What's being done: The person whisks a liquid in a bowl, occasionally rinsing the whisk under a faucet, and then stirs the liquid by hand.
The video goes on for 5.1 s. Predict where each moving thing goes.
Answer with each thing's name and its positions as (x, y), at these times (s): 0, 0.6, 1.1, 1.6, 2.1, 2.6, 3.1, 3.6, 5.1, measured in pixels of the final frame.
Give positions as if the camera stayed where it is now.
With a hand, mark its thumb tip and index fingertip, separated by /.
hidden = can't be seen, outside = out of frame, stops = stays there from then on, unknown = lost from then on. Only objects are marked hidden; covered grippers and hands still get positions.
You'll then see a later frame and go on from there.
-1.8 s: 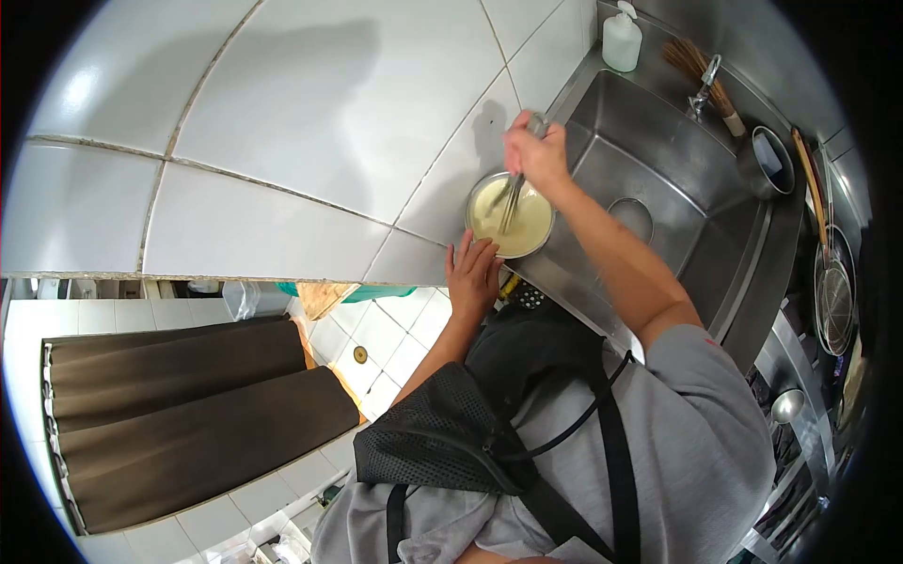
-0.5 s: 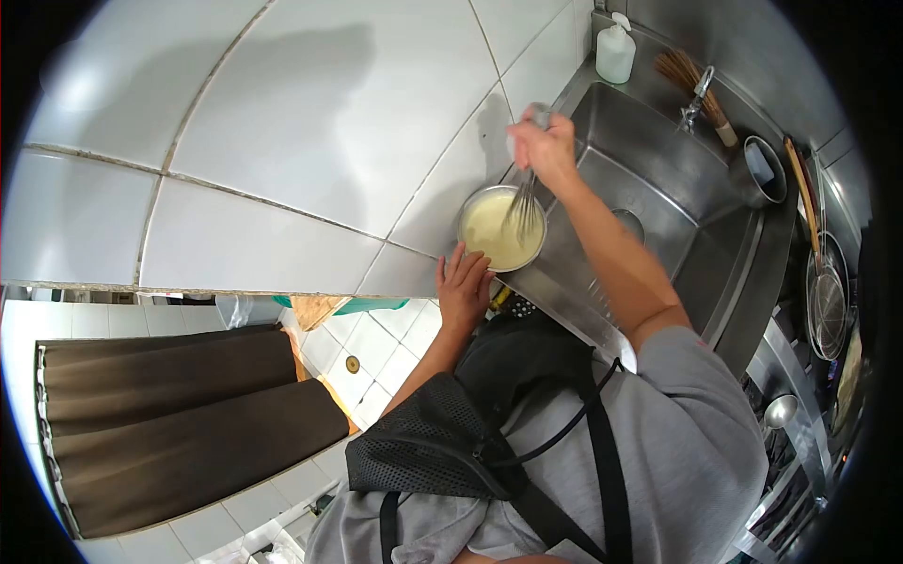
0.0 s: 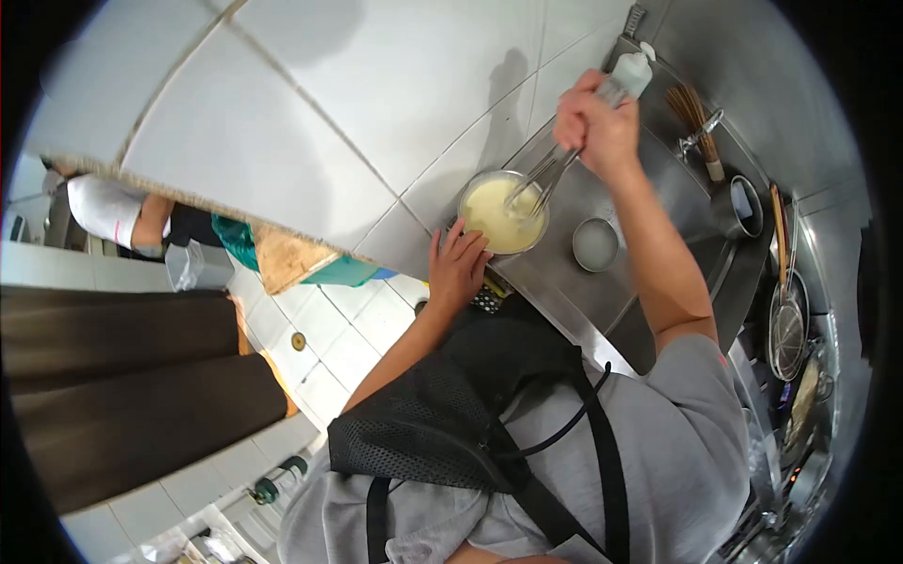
metal bowl of pale yellow batter: (504, 213) (504, 213) (504, 213) (504, 213) (502, 216) (502, 216) (513, 222) (642, 273) (616, 473)
large metal wire whisk: (567, 149) (552, 139) (558, 139) (602, 151) (607, 277) (588, 286) stops
left hand: (486, 251)/(485, 237) (486, 252)/(482, 238) (485, 251)/(482, 239) (487, 250)/(485, 239) (470, 231)/(458, 227) (478, 231)/(477, 227) (484, 229)/(485, 223) (632, 237)/(631, 239) (687, 129)/(697, 139)
right hand: (567, 91)/(582, 104) (607, 33)/(632, 57) (605, 44)/(624, 62) (656, 99)/(660, 110) (644, 253)/(634, 258) (575, 224)/(584, 209) (591, 178)/(584, 194) (656, 305)/(668, 286) (590, 498)/(605, 483)

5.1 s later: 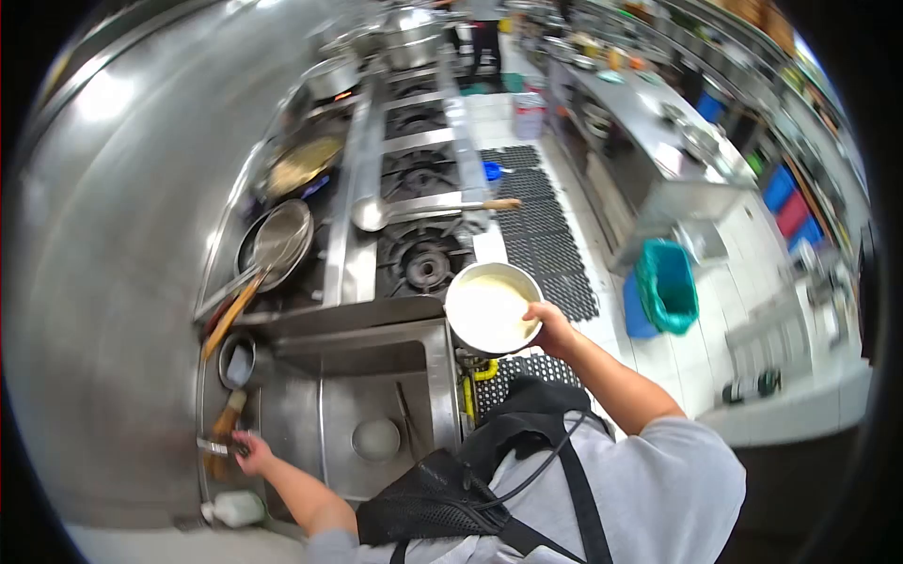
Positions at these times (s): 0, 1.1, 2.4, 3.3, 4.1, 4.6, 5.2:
metal bowl of pale yellow batter: (494, 307) (533, 289) (353, 403) (338, 405) (339, 415) (335, 419) (333, 419)
left hand: (233, 447)/(232, 434) (250, 419)/(237, 428) (323, 433)/(329, 422) (311, 440)/(322, 429) (311, 452)/(321, 437) stops
right hand: (528, 312)/(508, 305) (561, 295)/(544, 290) (342, 413)/(323, 413) (340, 432)/(312, 429) (317, 426)/(310, 428) (357, 425)/(352, 422) (315, 427)/(308, 425)

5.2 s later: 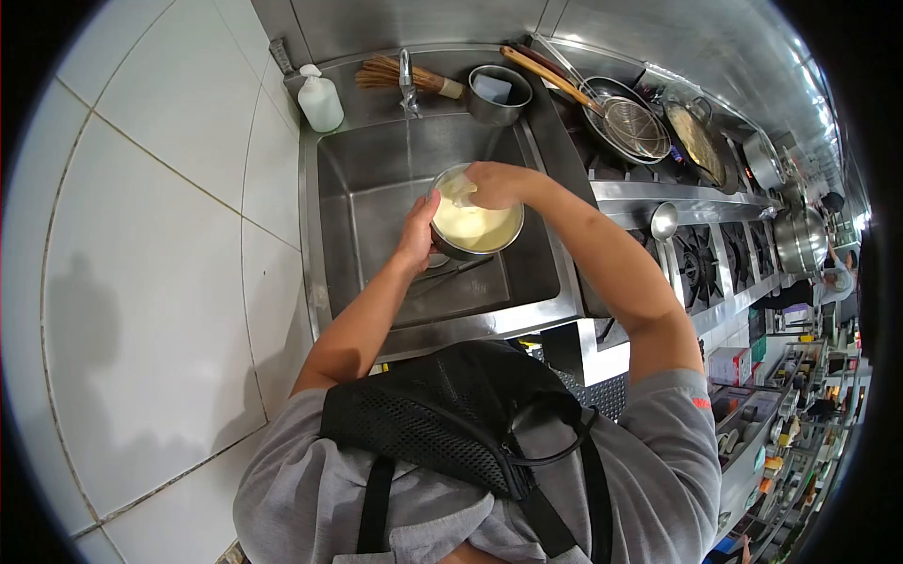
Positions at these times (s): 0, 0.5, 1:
right hand: (473, 195)/(468, 183) (466, 241)/(457, 240) (485, 231)/(481, 230)

